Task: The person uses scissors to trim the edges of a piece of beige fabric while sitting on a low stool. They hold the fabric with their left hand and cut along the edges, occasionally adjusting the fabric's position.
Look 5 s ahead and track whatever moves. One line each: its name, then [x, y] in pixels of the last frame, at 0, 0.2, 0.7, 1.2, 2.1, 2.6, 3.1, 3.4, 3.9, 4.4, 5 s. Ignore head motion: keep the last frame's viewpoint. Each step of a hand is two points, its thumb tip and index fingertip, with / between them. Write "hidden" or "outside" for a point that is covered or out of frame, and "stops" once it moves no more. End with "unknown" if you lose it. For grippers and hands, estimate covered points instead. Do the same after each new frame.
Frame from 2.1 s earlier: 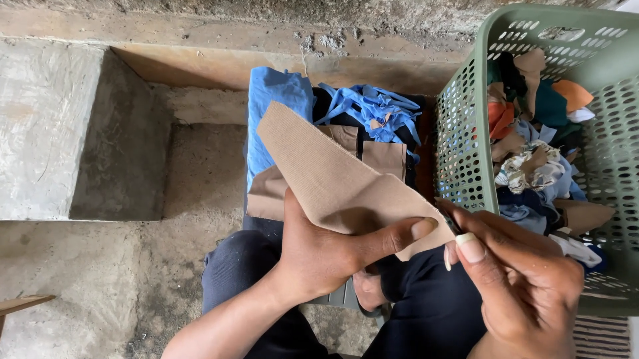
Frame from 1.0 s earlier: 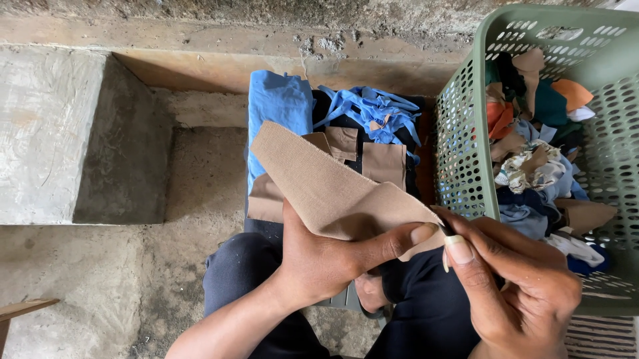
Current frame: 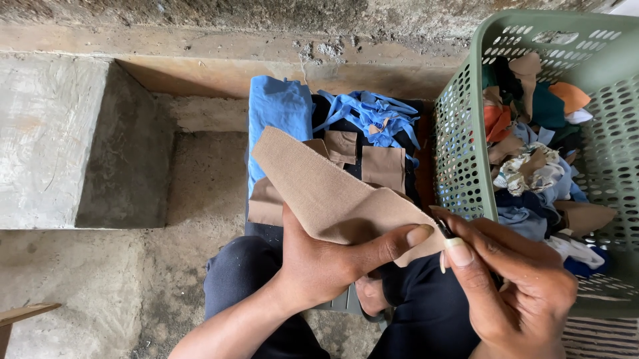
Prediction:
rectangular beige fabric piece: [339, 199] [340, 201] [345, 203] [346, 202] [348, 202] [353, 203] [358, 206] [359, 206] [362, 208] stops
left hand: [415, 231]/[390, 207] [417, 237]/[398, 206] [420, 239]/[399, 217] [421, 238]/[396, 215] [422, 239]/[402, 216] [422, 239]/[404, 214] [424, 243]/[406, 220] [423, 245]/[403, 214] [424, 241]/[418, 216] [423, 247]/[416, 211] [425, 244]/[414, 217]
right hand: [454, 239]/[451, 219] [447, 240]/[447, 217] [445, 242]/[442, 213] [446, 241]/[442, 214] [446, 241]/[443, 218] [448, 243]/[443, 221] [445, 242]/[440, 218] [448, 241]/[442, 218] [445, 241]/[444, 214] [446, 240]/[438, 206] [454, 237]/[447, 219]

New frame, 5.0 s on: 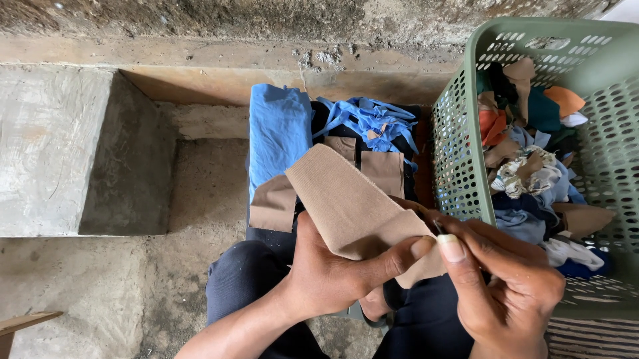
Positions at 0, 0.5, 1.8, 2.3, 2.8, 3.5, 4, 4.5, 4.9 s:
rectangular beige fabric piece: [361, 212] [364, 219] [371, 273] [395, 283] [395, 263] [433, 203] [505, 317] [389, 197] [385, 205]
small metal thread snips: [440, 228] [436, 235] [483, 218] [480, 239] [489, 230] [499, 183] [461, 148] [453, 148] [445, 151]
left hand: [418, 243]/[408, 218] [420, 249]/[411, 212] [335, 249]/[403, 229] [397, 269]/[423, 263] [385, 259]/[402, 248] [359, 175]/[382, 159] [364, 162]/[363, 151] [351, 143]/[340, 151] [346, 156]/[336, 156]
right hand: [447, 237]/[442, 220] [438, 243]/[435, 223] [469, 228]/[475, 240] [475, 254]/[453, 235] [459, 233]/[451, 240] [451, 180]/[461, 172] [430, 140]/[436, 136] [424, 135]/[425, 138] [413, 139]/[412, 140]

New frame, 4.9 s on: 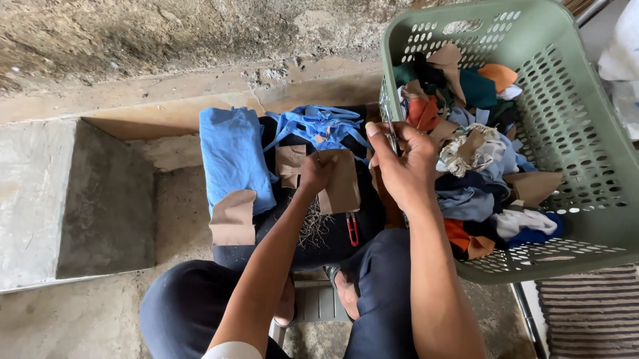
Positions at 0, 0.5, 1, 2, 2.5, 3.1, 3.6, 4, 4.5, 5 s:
rectangular beige fabric piece: [340, 182] [356, 184] stops
beige fabric piece with angled corner: [234, 218] [234, 218] [268, 213] [319, 168] [309, 144] [307, 136] [333, 154] [331, 155] [314, 153] [299, 148]
small metal thread snips: [395, 138] [416, 140] [426, 126] [408, 175] [416, 170] [417, 176] [435, 174] [432, 173] [418, 179] [423, 180]
left hand: [334, 159]/[325, 160] [297, 143]/[291, 137] [258, 211]/[250, 204] [338, 164]/[338, 150] [346, 171]/[342, 172] [347, 181]/[337, 163] [362, 216]/[351, 180] [345, 188]/[332, 149] [341, 172]/[331, 171] [329, 176]/[320, 170]
right hand: [367, 129]/[368, 130] [393, 127]/[391, 140] [415, 116]/[404, 152] [362, 193]/[368, 191] [362, 192]/[370, 172] [367, 192]/[372, 183] [386, 178]/[394, 170] [383, 174]/[393, 170] [374, 192]/[379, 188] [376, 186]/[378, 197]

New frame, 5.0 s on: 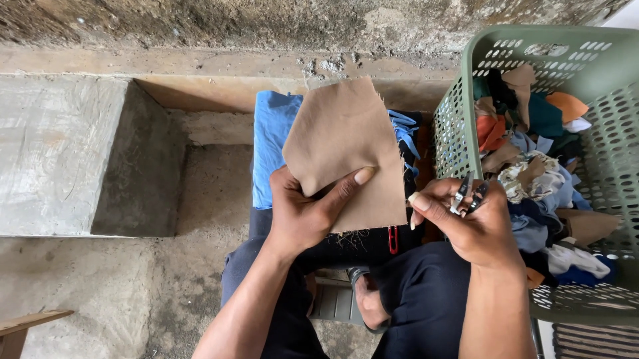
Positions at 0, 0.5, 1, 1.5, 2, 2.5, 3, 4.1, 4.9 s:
beige fabric piece with angled corner: [349, 156] [352, 156] [343, 154] [349, 155] [364, 160] [355, 157] [374, 168] [374, 167] [383, 175]
small metal thread snips: [468, 196] [465, 193] [492, 184] [457, 187] [490, 182] [477, 177] [499, 183] [508, 184] [489, 184]
left hand: [360, 183]/[351, 176] [364, 183]/[355, 183] [359, 170]/[307, 199] [360, 177]/[352, 184] [369, 185]/[360, 194] [369, 172]/[320, 200] [384, 183]/[335, 211] [382, 186]/[336, 213] [391, 194]/[355, 215]
right hand: [412, 199]/[412, 210] [417, 199]/[411, 194] [443, 179]/[437, 184] [414, 190]/[408, 178] [432, 165]/[432, 170] [434, 165]/[425, 154] [445, 164]/[433, 170] [460, 163]/[451, 169] [435, 171]/[431, 167]

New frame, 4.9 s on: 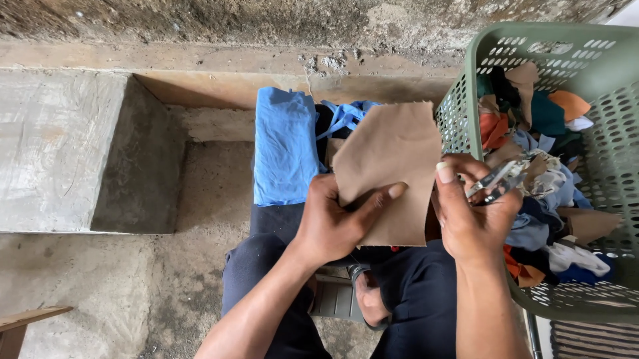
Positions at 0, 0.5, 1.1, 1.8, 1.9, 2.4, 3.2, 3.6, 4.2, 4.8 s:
beige fabric piece with angled corner: [388, 173] [381, 166] [389, 172] [385, 183] [388, 190] [372, 184] [358, 177] [388, 194] [338, 162] [339, 169]
small metal thread snips: [495, 182] [540, 180] [499, 181] [484, 191] [488, 188] [512, 180] [463, 183] [486, 186] [546, 172] [457, 185]
left hand: [396, 192]/[359, 213] [390, 184]/[347, 210] [397, 190]/[364, 211] [394, 186]/[388, 157] [403, 174]/[387, 178] [376, 166]/[368, 141] [362, 164]/[351, 136] [389, 184]/[387, 166] [337, 151]/[324, 133] [341, 155]/[330, 158]
right hand: [440, 169]/[436, 165] [497, 150]/[491, 158] [451, 171]/[450, 157] [430, 175]/[429, 176] [431, 172]/[435, 177] [463, 160]/[454, 167] [419, 180]/[405, 165] [433, 171]/[427, 176] [508, 145]/[498, 157] [410, 182]/[401, 175]

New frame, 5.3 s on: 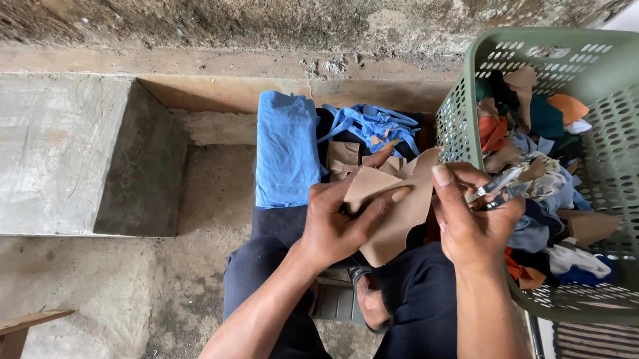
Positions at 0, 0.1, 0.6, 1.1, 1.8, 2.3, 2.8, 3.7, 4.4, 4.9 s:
beige fabric piece with angled corner: [393, 202] [391, 200] [330, 161] [339, 171] [391, 204] [306, 149] [375, 195] [366, 186] [265, 138] [313, 151]
small metal thread snips: [496, 189] [505, 188] [560, 176] [464, 182] [516, 186] [579, 185] [484, 186] [535, 181] [562, 177] [423, 185]
left hand: [394, 196]/[402, 184] [392, 191]/[397, 177] [329, 150]/[317, 131] [343, 158]/[333, 140] [394, 195]/[398, 180] [309, 139]/[284, 109] [380, 184]/[380, 159] [351, 164]/[364, 152] [221, 120]/[230, 173] [270, 133]/[290, 161]
right hand: [440, 172]/[438, 183] [450, 168]/[444, 179] [520, 148]/[505, 155] [414, 180]/[413, 172] [460, 166]/[453, 177] [543, 152]/[534, 157] [440, 174]/[431, 165] [487, 156]/[478, 164] [517, 144]/[511, 146] [373, 198]/[370, 172]

